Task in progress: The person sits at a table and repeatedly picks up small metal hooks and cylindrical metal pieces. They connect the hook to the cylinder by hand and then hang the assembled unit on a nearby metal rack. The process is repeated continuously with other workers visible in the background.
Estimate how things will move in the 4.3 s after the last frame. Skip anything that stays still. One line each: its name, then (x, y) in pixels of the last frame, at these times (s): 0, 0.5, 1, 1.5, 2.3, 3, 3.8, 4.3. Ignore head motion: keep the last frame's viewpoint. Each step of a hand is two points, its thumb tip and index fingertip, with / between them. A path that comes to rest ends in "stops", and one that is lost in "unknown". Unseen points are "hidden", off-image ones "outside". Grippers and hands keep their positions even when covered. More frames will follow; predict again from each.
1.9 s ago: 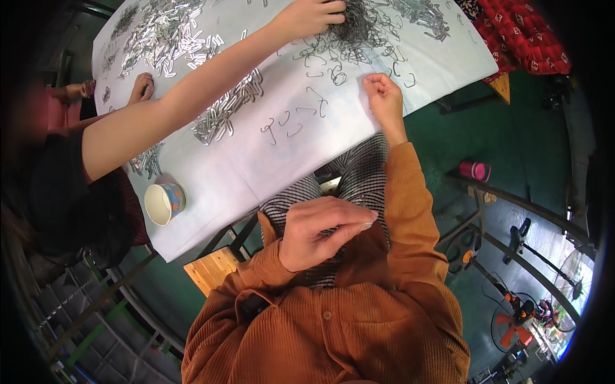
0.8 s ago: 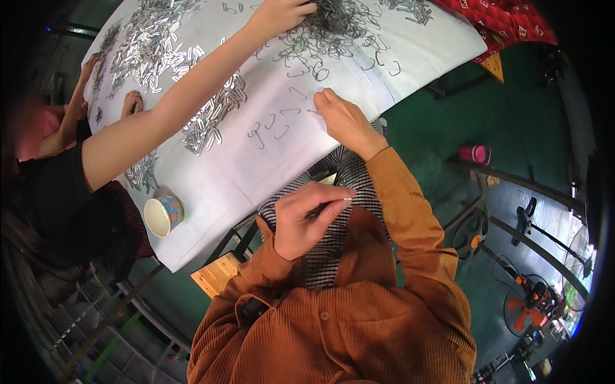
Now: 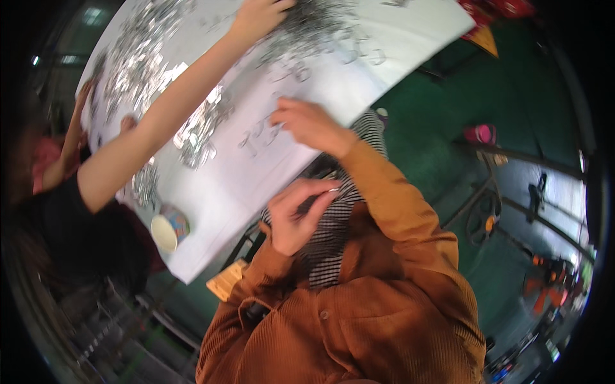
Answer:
chain of linked metal hooks and cylinders: (334, 190) (310, 172) (308, 174) (307, 175) (303, 171) (305, 174) (333, 182) (338, 197)
curved wire hook: hidden hidden hidden hidden (313, 170) (312, 175) (338, 183) hidden
left hand: (327, 194)/(328, 186) (303, 176)/(303, 166) (300, 177)/(300, 167) (302, 178)/(301, 171) (299, 175)/(298, 164) (303, 180)/(303, 169) (315, 184)/(314, 161) (220, 115)/(214, 112)
right hand: (284, 124)/(279, 124) (263, 119)/(266, 112) (260, 121)/(261, 115) (305, 137)/(305, 132) (322, 185)/(327, 179) (323, 190)/(327, 184) (347, 187)/(351, 185) (343, 200)/(347, 199)

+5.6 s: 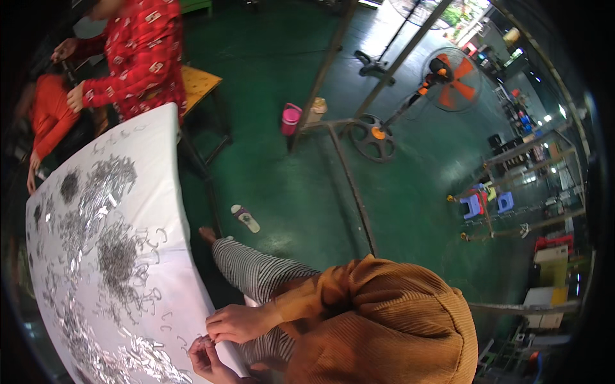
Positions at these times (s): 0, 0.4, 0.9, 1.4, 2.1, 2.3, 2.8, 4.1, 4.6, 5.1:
chain of linked metal hooks and cylinders: (208, 341) (207, 336) (218, 342) (236, 342) (238, 336) (239, 337) (235, 332) (227, 330) stops
curved wire hook: hidden hidden hidden hidden hidden hidden (158, 295) (223, 330) (226, 329) (231, 331)
shiny metal cylinder piece: (206, 342) (203, 338) (219, 339) hidden hidden hidden hidden hidden hidden hidden
left hand: (204, 343)/(204, 340) (203, 340)/(201, 338) (215, 351)/(210, 347) (238, 345)/(231, 342) (240, 340)/(234, 337) (238, 340)/(235, 338) (234, 334)/(230, 332) (233, 330)/(214, 327) (216, 342)/(201, 337) (169, 355)/(166, 354)
right hand: (220, 342)/(219, 337) (216, 336)/(218, 331) (227, 342)/(219, 334) (200, 281)/(192, 279) (157, 287)/(157, 284) (158, 292)/(154, 288) (170, 303)/(171, 304) (225, 329)/(223, 327) (230, 326)/(227, 326) (234, 329)/(230, 328)

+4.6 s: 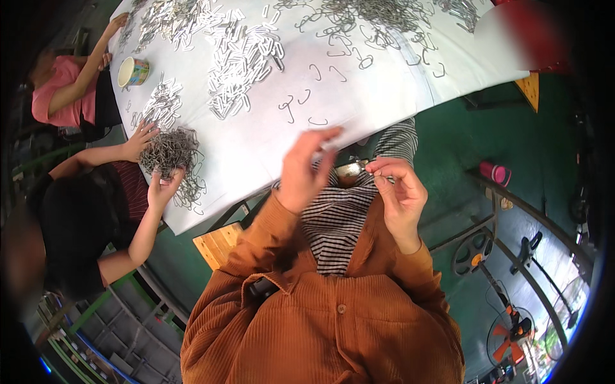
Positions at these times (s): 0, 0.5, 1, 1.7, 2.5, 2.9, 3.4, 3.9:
chain of linked metal hooks and cylinders: (363, 167) (362, 171) (356, 167) (369, 177) (374, 172) (377, 170) (363, 177) (362, 177)
curved wire hook: (369, 170) (364, 174) (356, 172) hidden hidden hidden hidden hidden
curved wire hook: hidden hidden hidden hidden (387, 48) (385, 168) (372, 179) (371, 180)
shiny metal cylinder piece: hidden (254, 76) (354, 155) hidden hidden hidden hidden hidden
left hand: (328, 147)/(334, 127) (260, 75)/(260, 70) (349, 161)/(351, 150) (363, 182)/(367, 174) (380, 175)/(384, 163) (375, 177)/(380, 168) (357, 181)/(360, 173) (355, 179)/(359, 171)
right hand: (375, 175)/(377, 173) (366, 178)/(371, 175) (361, 174)/(364, 171) (389, 153)/(390, 145) (394, 61)/(393, 59) (394, 171)/(394, 166) (372, 190)/(375, 186) (371, 188)/(377, 185)

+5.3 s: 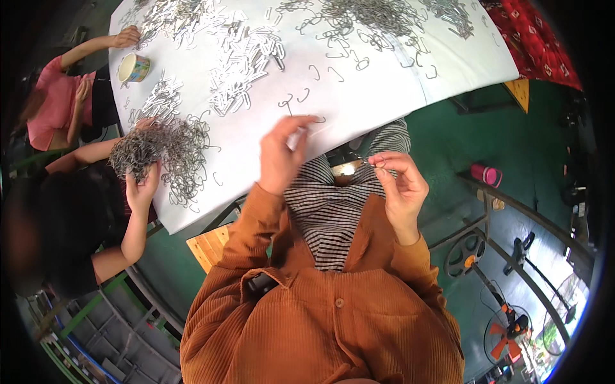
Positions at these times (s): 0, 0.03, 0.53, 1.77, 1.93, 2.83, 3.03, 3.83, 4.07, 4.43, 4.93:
chain of linked metal hooks and cylinders: (367, 162) (367, 165) (358, 163) (354, 158) (354, 156) (367, 179) (369, 179) (372, 179) (365, 176) (365, 170) (372, 179)
curved wire hook: (433, 72) (433, 72) (433, 72) (433, 72) (433, 72) (419, 57) (414, 61) hidden hidden hidden hidden
shiny metal cylinder piece: hidden hidden (243, 97) (354, 149) (354, 150) hidden hidden hidden hidden hidden hidden
left hand: (305, 132)/(313, 118) (286, 124)/(292, 110) (247, 98)/(247, 92) (352, 155)/(354, 146) (352, 157)/(353, 149) (361, 180)/(368, 174) (363, 181)/(370, 174) (365, 180)/(373, 173) (359, 177)/(366, 171) (361, 172)/(365, 167) (364, 182)/(370, 178)
right hand: (377, 168)/(380, 166) (375, 168)/(378, 166) (362, 168)/(365, 166) (361, 163)/(364, 160) (360, 163)/(363, 160) (424, 64)/(419, 58) (419, 67)/(413, 61) (417, 67)/(419, 63) (404, 61)/(404, 58) (397, 60)/(396, 62) (397, 65)/(397, 58)

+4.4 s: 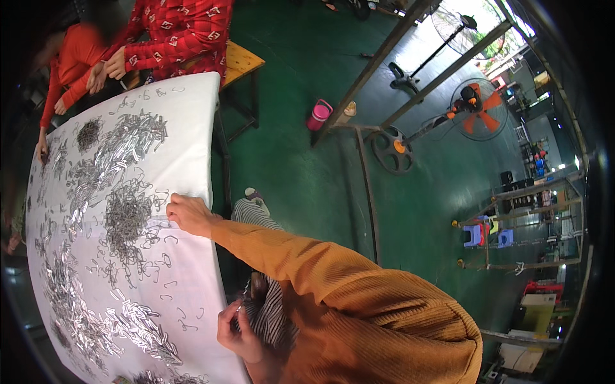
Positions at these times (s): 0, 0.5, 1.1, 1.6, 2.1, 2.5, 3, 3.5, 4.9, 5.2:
curved wire hook: hidden hidden (160, 244) (199, 276) (244, 306) (237, 302) (238, 308) (234, 312) hidden hidden
left hand: (241, 309)/(238, 304) (249, 310)/(246, 306) (251, 311)/(246, 306) (251, 310)/(245, 304) (242, 306)/(235, 300) (239, 305)/(233, 300) (240, 309)/(233, 303) (239, 311)/(228, 307) (173, 333)/(158, 329) (173, 339)/(164, 335)
right hand: (172, 218)/(173, 219) (176, 217)/(171, 214) (159, 238)/(159, 240) (190, 270)/(194, 271) (249, 306)/(247, 303) (242, 301)/(241, 298) (241, 309)/(240, 306) (239, 313)/(239, 309) (245, 318)/(242, 314) (242, 313)/(239, 312)

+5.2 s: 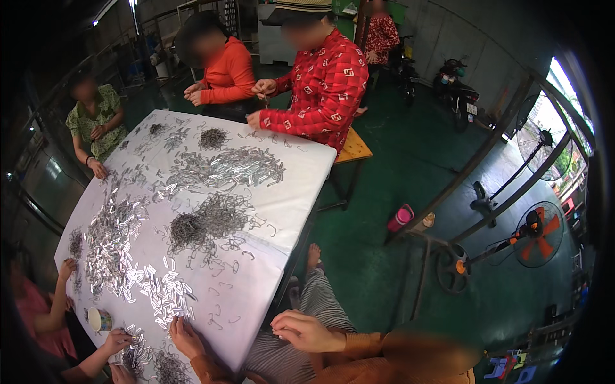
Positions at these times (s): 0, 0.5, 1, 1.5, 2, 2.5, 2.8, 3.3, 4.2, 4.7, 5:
chain of linked metal hooks and cylinders: hidden hidden (275, 331) (272, 319) (278, 325) (280, 328) (283, 328) (286, 328) (286, 322) (282, 322) (280, 321)
curved wire hook: (274, 229) (274, 229) (274, 229) (274, 229) (274, 229) (261, 234) (255, 237) hidden hidden (267, 284) (284, 319)
shiny metal cylinder piece: hidden (181, 322) (244, 308) (265, 313) hidden hidden hidden hidden hidden hidden hidden
left hand: (186, 325)/(180, 317) (183, 323)/(180, 318) (244, 314)/(245, 310) (264, 318)/(264, 313) (278, 329)/(277, 323) (280, 332)/(279, 327) (283, 332)/(281, 325) (286, 331)/(285, 325) (287, 326)/(287, 319) (281, 324)/(279, 317) (278, 322)/(275, 317)
right hand: (278, 332)/(277, 329) (276, 335)/(275, 331) (278, 323)/(277, 324) (277, 318)/(277, 316) (278, 276)/(273, 272) (257, 248)/(251, 236) (256, 240)/(253, 239) (243, 252)/(245, 247) (249, 259)/(247, 256) (267, 286)/(266, 288) (289, 319)/(289, 317)

